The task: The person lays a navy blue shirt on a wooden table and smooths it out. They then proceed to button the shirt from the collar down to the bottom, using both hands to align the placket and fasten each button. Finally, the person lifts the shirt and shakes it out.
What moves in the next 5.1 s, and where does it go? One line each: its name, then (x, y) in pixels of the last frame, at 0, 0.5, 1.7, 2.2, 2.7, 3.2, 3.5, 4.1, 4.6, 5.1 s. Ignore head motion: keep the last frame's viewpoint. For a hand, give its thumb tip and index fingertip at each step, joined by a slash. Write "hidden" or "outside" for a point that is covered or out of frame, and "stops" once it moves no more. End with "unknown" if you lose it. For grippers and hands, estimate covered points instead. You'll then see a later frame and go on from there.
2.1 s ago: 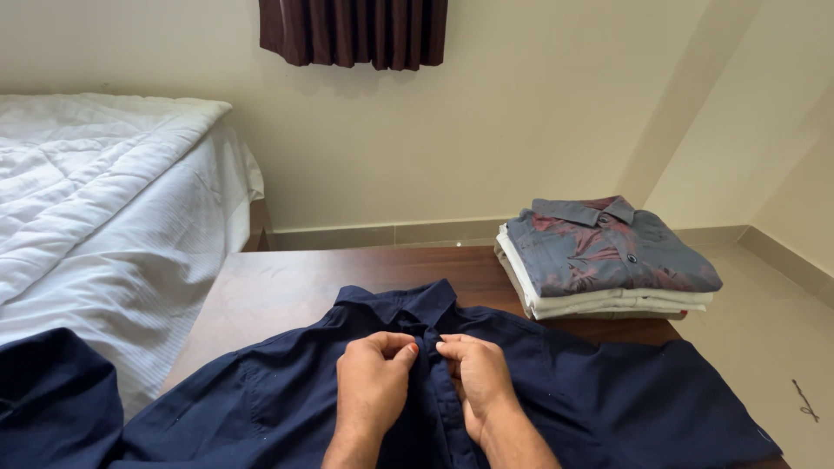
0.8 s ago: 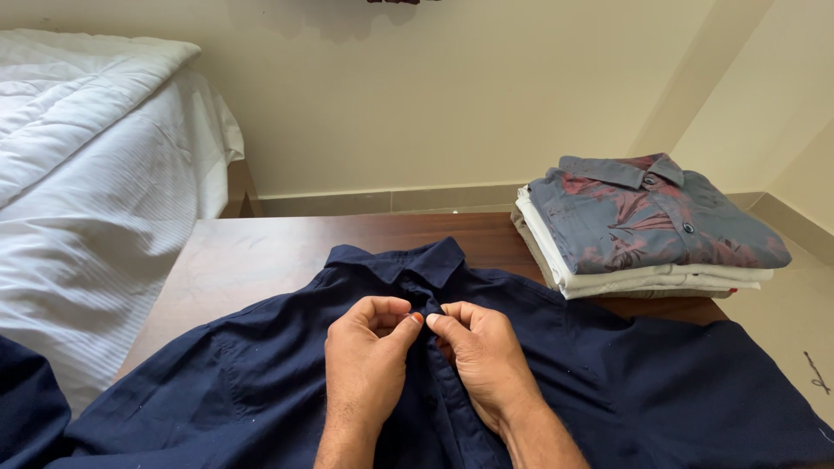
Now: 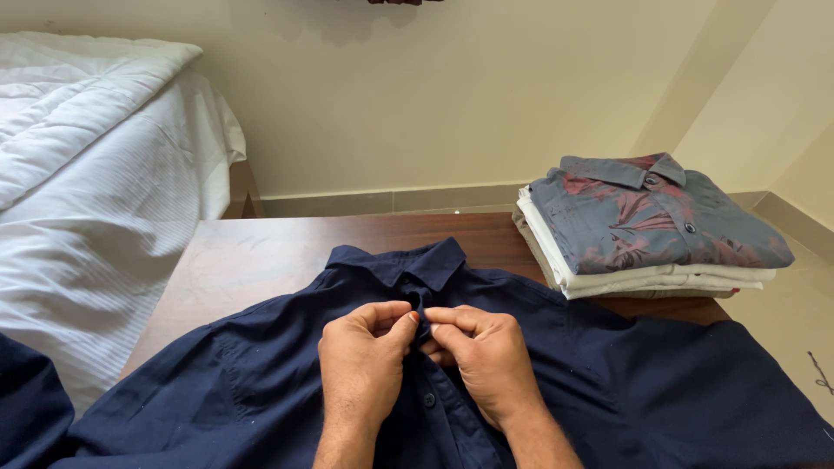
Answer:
navy blue button-up shirt: (430, 388) (430, 390) (431, 393) (432, 393) (434, 392) (422, 406) (431, 417) (438, 437) (446, 423) (438, 417)
left hand: (413, 310)/(406, 307) (411, 313)/(417, 310) (416, 309)/(398, 304) (418, 310)/(407, 303) (400, 349)/(408, 310) (389, 370)/(385, 320) (392, 389)/(394, 337) (398, 453)/(370, 377) (415, 451)/(385, 373) (442, 440)/(433, 394)
right hand: (436, 327)/(421, 316) (424, 329)/(424, 313) (429, 324)/(425, 326) (437, 320)/(432, 318) (439, 311)/(433, 319) (444, 308)/(426, 338) (448, 329)/(442, 361) (513, 427)/(518, 370) (515, 397)/(511, 345) (474, 414)/(476, 393)

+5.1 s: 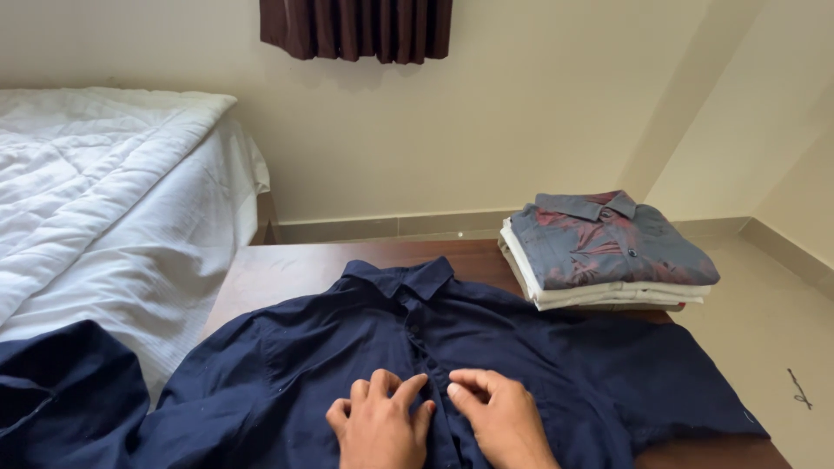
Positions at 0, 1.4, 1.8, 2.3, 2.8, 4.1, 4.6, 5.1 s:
left hand: (430, 404)/(423, 370) (423, 390)/(419, 374) (419, 390)/(413, 379) (409, 380)/(408, 372) (411, 379)/(409, 376) (407, 376)/(408, 376) stops
right hand: (455, 385)/(458, 371) (433, 385)/(427, 370) (429, 383)/(433, 376) (432, 383)/(428, 378) (426, 382)/(423, 381) (424, 381)/(421, 380) (428, 383)/(417, 373) (437, 384)/(423, 370)

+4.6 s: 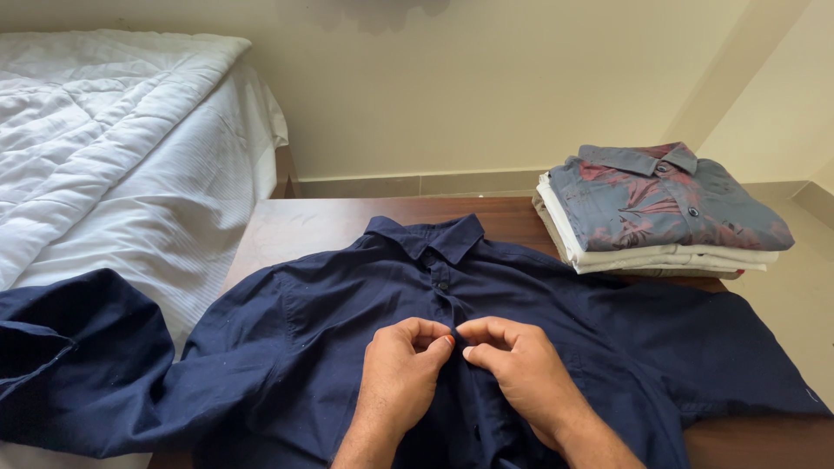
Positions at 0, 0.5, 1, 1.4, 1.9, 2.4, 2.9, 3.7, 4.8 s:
left hand: (448, 337)/(447, 339) (444, 336)/(444, 336) (445, 326)/(446, 333) (440, 318)/(443, 328) (445, 316)/(449, 323) (453, 314)/(462, 323) (450, 316)/(448, 322) (447, 297)/(438, 301) (433, 365)/(440, 329)
right hand: (470, 350)/(456, 338) (476, 350)/(461, 336) (451, 346)/(453, 331) (452, 338)/(461, 318) (465, 324)/(470, 315) (472, 327)/(477, 314) (465, 325)/(461, 323) (482, 310)/(465, 299) (512, 346)/(514, 315)

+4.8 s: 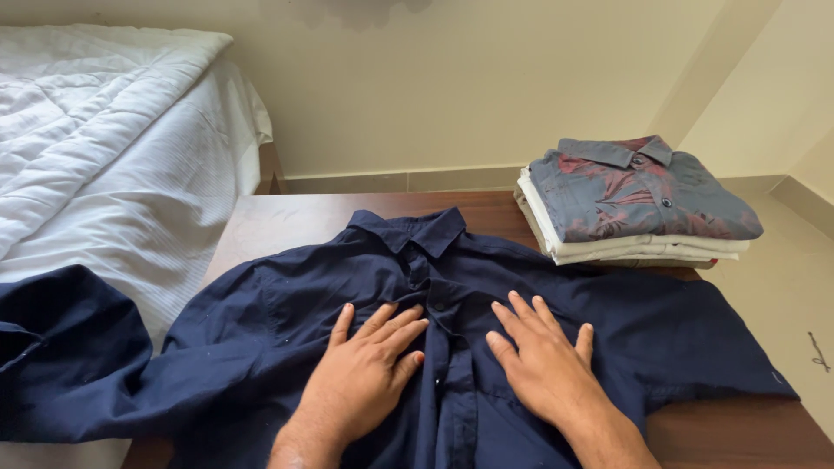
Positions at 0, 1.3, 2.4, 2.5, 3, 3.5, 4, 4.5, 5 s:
navy blue button-up shirt: (439, 343) (435, 354) (451, 362) (453, 364) (445, 357) stops
left hand: (417, 357)/(424, 322) (397, 333)/(399, 323) (431, 354)/(425, 350) (438, 358)/(431, 351) (455, 387)/(444, 373) (446, 375)/(439, 380) (440, 372)/(434, 378) (441, 365)/(438, 373) (445, 363)/(444, 374)
right hand: (495, 338)/(498, 307) (484, 317)/(494, 298) (504, 329)/(503, 320) (492, 339)/(497, 331) (474, 362)/(469, 355) (469, 363)/(461, 367) (453, 374)/(450, 362) (461, 369)/(452, 363) (462, 365)/(452, 362)

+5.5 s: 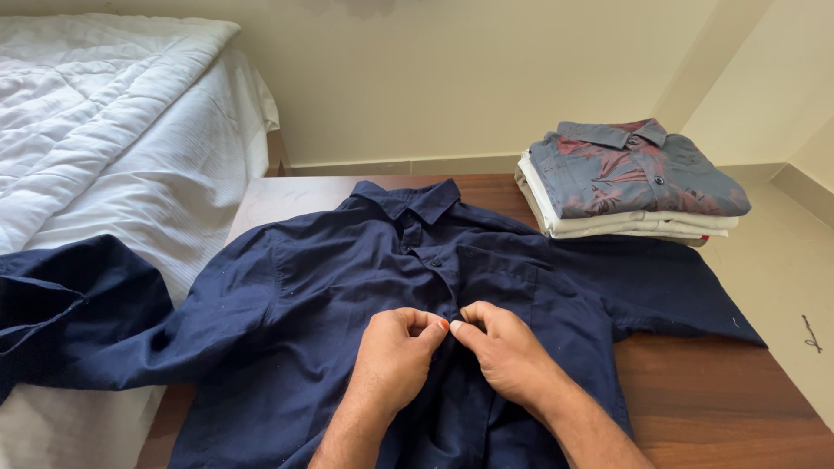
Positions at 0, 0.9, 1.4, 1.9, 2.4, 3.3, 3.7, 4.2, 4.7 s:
left hand: (443, 322)/(442, 332) (436, 310)/(437, 314) (435, 303)/(443, 305) (432, 299)/(448, 307) (438, 294)/(446, 294) (433, 297)/(439, 293) (441, 306)/(445, 290) (440, 297)/(442, 291) (437, 296)/(436, 290)
right hand: (453, 326)/(452, 332) (455, 318)/(450, 310) (453, 315)/(449, 300) (443, 316)/(443, 302) stops

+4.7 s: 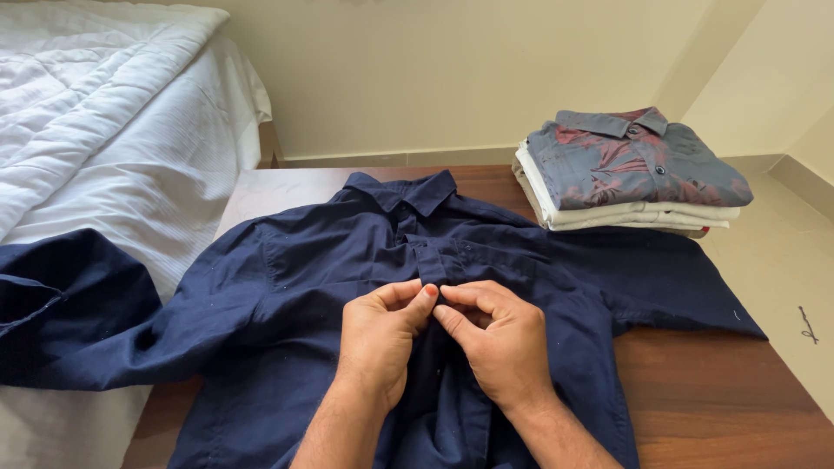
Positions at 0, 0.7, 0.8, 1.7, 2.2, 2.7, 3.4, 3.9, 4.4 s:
navy blue button-up shirt: (433, 318) (434, 317) (435, 318) (431, 318) (419, 314) (425, 315) (419, 315) stops
left hand: (432, 291)/(431, 284) (428, 292)/(425, 282) (429, 293)/(414, 279) (428, 277)/(407, 270) (391, 258)/(374, 248) (407, 335)/(404, 317) (410, 339)/(400, 327) (410, 327)/(404, 323) (407, 320)/(400, 309)
right hand: (441, 309)/(441, 293) (445, 305)/(447, 293) (447, 304)/(450, 292) (447, 296)/(451, 291) (425, 322)/(428, 315) (440, 313)/(433, 316) (434, 320)/(443, 319) (420, 327)/(431, 325) (421, 320)/(418, 320)

